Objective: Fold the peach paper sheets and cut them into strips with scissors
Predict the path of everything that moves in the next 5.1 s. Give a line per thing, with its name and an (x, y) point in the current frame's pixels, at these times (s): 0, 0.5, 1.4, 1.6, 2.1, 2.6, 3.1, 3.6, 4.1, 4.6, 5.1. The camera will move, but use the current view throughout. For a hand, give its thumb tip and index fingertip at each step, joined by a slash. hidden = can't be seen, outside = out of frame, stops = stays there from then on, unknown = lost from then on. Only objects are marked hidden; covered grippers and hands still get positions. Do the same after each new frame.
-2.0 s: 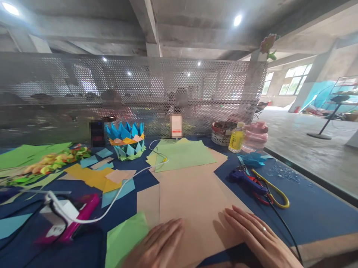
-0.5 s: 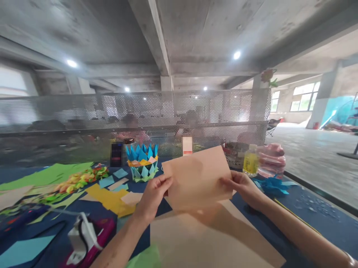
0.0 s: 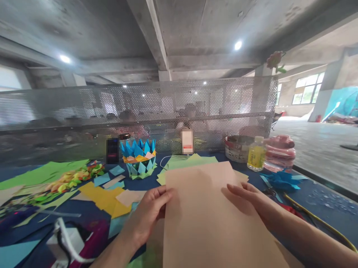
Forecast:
peach paper sheet: (206, 212) (205, 216) (203, 215) (205, 210) (206, 210) (201, 220) (204, 220) (203, 216) (202, 222) (202, 219) (203, 220)
left hand: (177, 189)/(180, 193) (180, 192)/(182, 191) (180, 195)/(182, 190) (180, 194)/(182, 191) (178, 194)/(180, 191) (169, 198)/(171, 194) (167, 200)/(170, 200) (165, 176)/(178, 184) (180, 190)/(185, 191) (179, 193)/(177, 192) (181, 193)/(178, 191)
right hand: (227, 185)/(216, 188) (223, 194)/(220, 193) (222, 192)/(218, 195) (222, 195)/(221, 201) (224, 191)/(229, 205) (226, 192)/(218, 193) (227, 193)/(223, 199) (228, 192)/(224, 201) (232, 197)/(223, 205) (235, 178)/(220, 180) (228, 192)/(221, 176)

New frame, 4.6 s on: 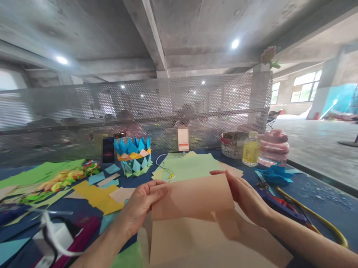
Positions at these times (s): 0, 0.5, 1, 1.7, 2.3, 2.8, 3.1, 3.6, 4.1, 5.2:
peach paper sheet: (193, 212) (194, 213) (196, 208) (195, 205) (195, 202) (196, 203) (195, 204) (192, 191) (193, 195) (190, 197)
left hand: (170, 187)/(169, 186) (171, 186)/(169, 185) (173, 193)/(174, 183) (176, 196)/(177, 188) (173, 193)/(174, 183) (172, 192)/(175, 182) (173, 194)/(175, 183) (162, 194)/(171, 187) unknown
right hand: (225, 170)/(212, 174) (217, 183)/(213, 170) (217, 184)/(214, 188) (220, 179)/(219, 192) (221, 179)/(224, 195) (222, 180)/(219, 179) (223, 178)/(219, 183) (221, 180)/(219, 184) (220, 180)/(218, 182) (219, 179)/(217, 178)

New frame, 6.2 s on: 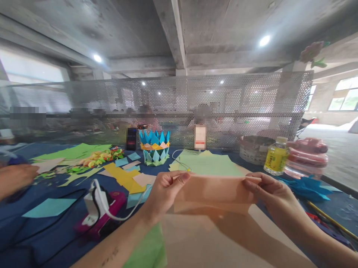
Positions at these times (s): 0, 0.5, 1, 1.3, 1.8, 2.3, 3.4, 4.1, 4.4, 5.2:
peach paper sheet: (214, 194) (217, 183) (206, 205) (203, 208) (201, 206) (201, 206) (200, 212) (200, 214) (202, 214) (204, 244)
left hand: (191, 173)/(197, 174) (192, 180)/(200, 175) (200, 243)/(214, 231) (201, 244)/(216, 239) (201, 246)/(217, 243) (201, 245)/(220, 242) outside/(206, 264) outside outside (180, 202)/(180, 187)
right hand: (245, 182)/(244, 184) (247, 182)/(250, 189) (242, 199)/(242, 210) (240, 202)/(241, 214) (243, 211)/(237, 215) (213, 223)/(229, 220) (233, 200)/(242, 196) (239, 199)/(243, 196) (248, 200)/(244, 198) (229, 203)/(229, 203)

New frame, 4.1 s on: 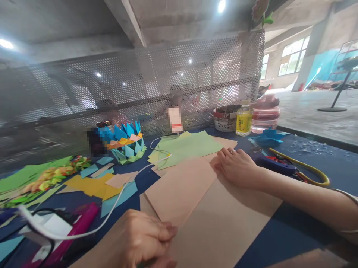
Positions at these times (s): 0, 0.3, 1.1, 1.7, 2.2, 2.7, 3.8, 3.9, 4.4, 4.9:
peach paper sheet: (182, 189) (184, 189) (192, 213) (197, 211) (194, 198) (190, 194) (189, 200) (189, 200) (190, 199) (188, 189)
left hand: (174, 256)/(175, 260) (175, 250)/(174, 258) (158, 186)/(156, 172) (181, 234)/(172, 179) (178, 218)/(168, 174) (161, 189)/(159, 179) (150, 208)/(167, 211) (154, 203)/(167, 210) (174, 201)/(168, 205) (171, 197)/(166, 185)
right hand: (218, 163)/(222, 160) (226, 161)/(222, 161) (208, 170)/(209, 170) (211, 190)/(208, 174) (211, 162)/(215, 165) unknown

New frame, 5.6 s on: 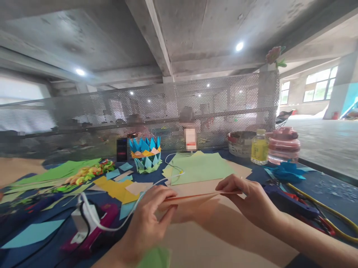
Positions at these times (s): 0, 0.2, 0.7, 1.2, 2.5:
peach paper sheet: (199, 197) (200, 204) (199, 205) (199, 205) (200, 228)
left hand: (174, 204)/(177, 199) (183, 209)/(185, 199) (179, 206)/(186, 205) (177, 206)/(185, 207) (191, 224)/(199, 223)
right hand: (223, 189)/(228, 197) (227, 193)/(226, 203) (223, 199)/(222, 209) (218, 205)/(215, 203) (210, 219)/(209, 224)

